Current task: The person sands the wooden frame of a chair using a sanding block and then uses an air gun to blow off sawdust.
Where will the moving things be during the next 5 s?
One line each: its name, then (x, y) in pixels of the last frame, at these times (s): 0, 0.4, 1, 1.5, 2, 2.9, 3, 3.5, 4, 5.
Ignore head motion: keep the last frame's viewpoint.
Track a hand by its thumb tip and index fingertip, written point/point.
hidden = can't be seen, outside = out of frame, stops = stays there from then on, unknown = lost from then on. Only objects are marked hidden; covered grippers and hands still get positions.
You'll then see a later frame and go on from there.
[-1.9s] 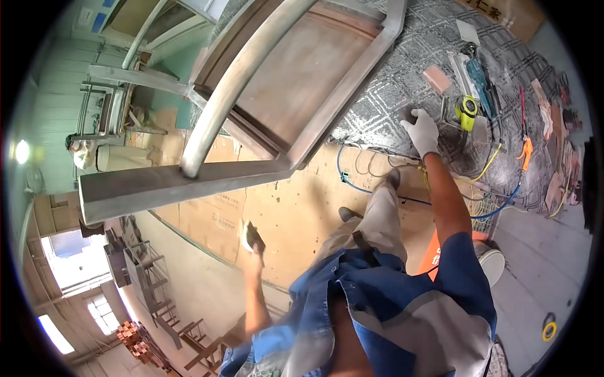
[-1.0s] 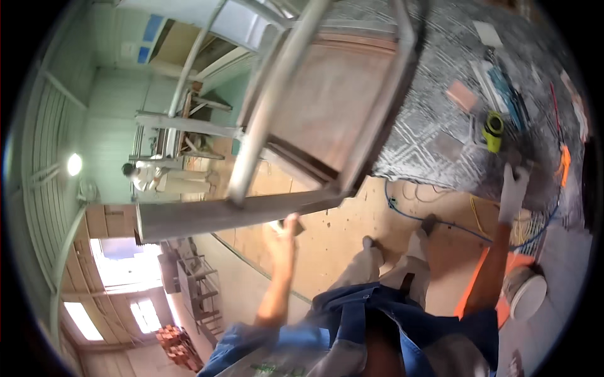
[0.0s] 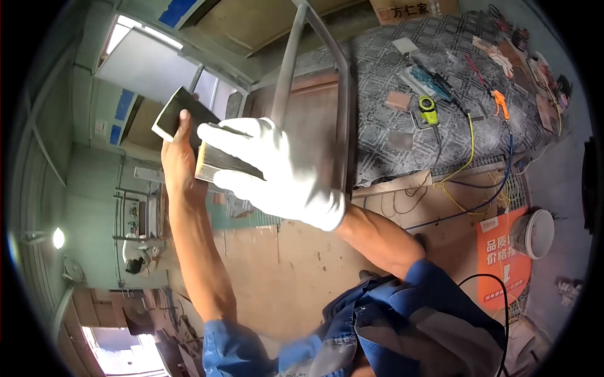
orange-edged sanding block: (225, 160) (267, 168) (259, 161) (311, 184) (252, 175) (239, 178) (296, 175) (323, 181) (257, 199) (337, 211)
folded dark sandpaper sheet with pale backing: (185, 118) (205, 116) (232, 103) (230, 94) (213, 105) hidden hidden hidden hidden hidden
left hand: (184, 112)/(193, 111) (204, 106)/(213, 99) (232, 101)/(235, 107) (228, 97)/(237, 97) (191, 110)/(201, 100) (264, 149)/(258, 136) (313, 165)/(307, 157) (322, 186)/(317, 177) (319, 202)/(315, 191) (328, 195)/(326, 183)
right hand: (222, 183)/(215, 135) (257, 191)/(252, 151) (239, 190)/(227, 163) (293, 190)/(306, 179) (245, 196)/(251, 176) (246, 191)/(273, 156) (283, 181)/(308, 158) (305, 186)/(329, 145) (318, 177)/(346, 150) (337, 203)/(346, 194)

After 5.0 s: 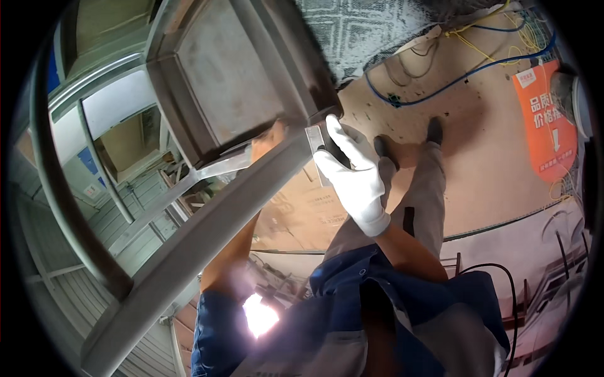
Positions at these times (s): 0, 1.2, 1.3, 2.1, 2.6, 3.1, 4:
orange-edged sanding block: (327, 153) (328, 123) (322, 137) (347, 127) (325, 137) (337, 160) (356, 139)
left hand: (300, 133)/(287, 114) (300, 149)/(288, 130) (300, 148)/(287, 129) (300, 149)/(286, 129) (302, 163)/(287, 141) (294, 151)/(285, 131) (265, 148)/(260, 136)
right hand: (314, 156)/(322, 133) (315, 140)/(321, 118) (315, 141)/(322, 118) (331, 136)/(343, 117) (323, 141)/(326, 117) (323, 178)/(341, 140) (338, 153)/(361, 122)

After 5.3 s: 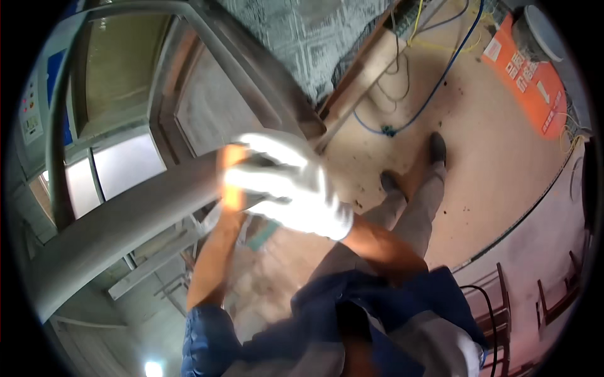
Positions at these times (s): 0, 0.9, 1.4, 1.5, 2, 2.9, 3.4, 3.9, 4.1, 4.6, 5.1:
orange-edged sanding block: (245, 178) hidden (77, 324) (47, 303) (127, 250) hidden (102, 263) hidden hidden (192, 201) (203, 155)
left hand: (275, 180)/(267, 162) (295, 163)/(286, 144) (298, 157)/(296, 139) (297, 153)/(294, 137) (293, 154)/(292, 135) (282, 163)/(281, 152) (31, 205)/(25, 163) unknown

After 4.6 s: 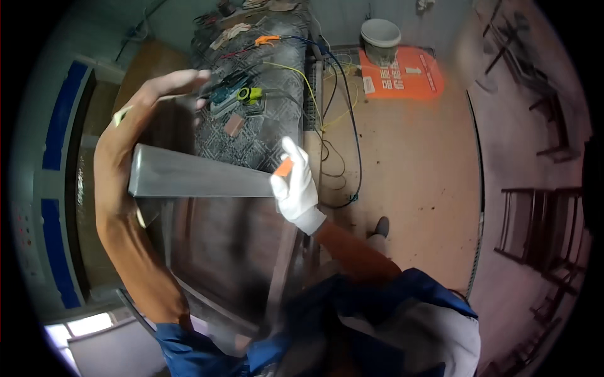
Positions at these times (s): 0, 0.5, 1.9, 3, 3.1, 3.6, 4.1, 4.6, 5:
orange-edged sanding block: (285, 171) (276, 168) (293, 179) (293, 165) (311, 170) (313, 178) (315, 185) (303, 196) (299, 197)
folded dark sandpaper sheet with pale backing: (160, 132) (113, 155) hidden hidden (269, 238) (266, 239) (263, 239) (259, 245) (263, 250)
left hand: (152, 84)/(192, 74) (106, 108)/(127, 82) (285, 239)/(262, 226) (283, 245)/(275, 229) (285, 238)/(269, 221) (282, 230)/(264, 215) (282, 228)/(262, 214) (280, 235)/(260, 220) (282, 238)/(268, 218)
right hand: (265, 175)/(283, 141) (257, 165)/(273, 133) (295, 173)/(311, 168) (290, 159)/(306, 156) (301, 163)/(314, 161) (289, 161)/(300, 156) (301, 188)/(321, 176) (303, 210)/(303, 195) (294, 202)/(296, 199)

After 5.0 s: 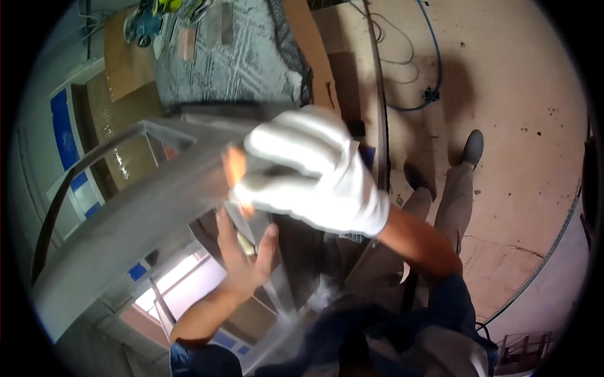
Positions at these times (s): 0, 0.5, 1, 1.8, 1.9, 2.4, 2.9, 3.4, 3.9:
orange-edged sanding block: (249, 176) (290, 142) (264, 196) (132, 269) (114, 279) (248, 209) (315, 320) (240, 294) (219, 332)
folded dark sandpaper sheet with pale backing: (245, 242) (234, 236) (227, 228) (262, 187) (265, 185) (279, 173) (270, 179) (282, 196) (251, 236)
left hand: (267, 229)/(235, 196) (253, 225)/(217, 194) (221, 227)/(213, 196) (268, 210)/(243, 189) (278, 202)/(251, 176) (286, 190)/(274, 165) (280, 166)/(268, 157) (289, 183)/(271, 174) (257, 365)/(196, 271)
right hand: (237, 194)/(224, 200) (288, 168)/(280, 143) (260, 219)/(280, 166) (88, 306)/(69, 278) (114, 273)/(99, 264) (268, 237)/(241, 209) (298, 329)/(297, 271) (252, 311)/(228, 278) (191, 335)/(179, 309)

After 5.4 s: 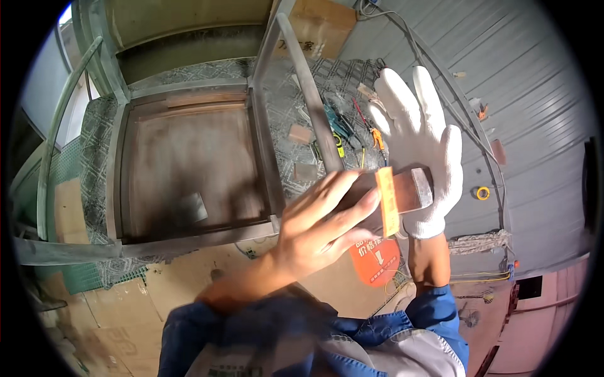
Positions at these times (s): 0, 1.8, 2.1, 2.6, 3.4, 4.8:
orange-edged sanding block: (372, 202) (316, 211) (287, 220) (284, 208) (282, 226) (225, 188)
left hand: (366, 235)/(375, 196) (323, 224)/(310, 202) (291, 226)/(277, 208) (284, 216)/(273, 206) (297, 231)/(282, 217) (242, 267)/(230, 257)
right hand: (469, 130)/(424, 74) (449, 156)/(435, 109) (443, 169)/(447, 169) (404, 199)/(401, 164) (402, 160)/(403, 123) (296, 183)/(299, 171)

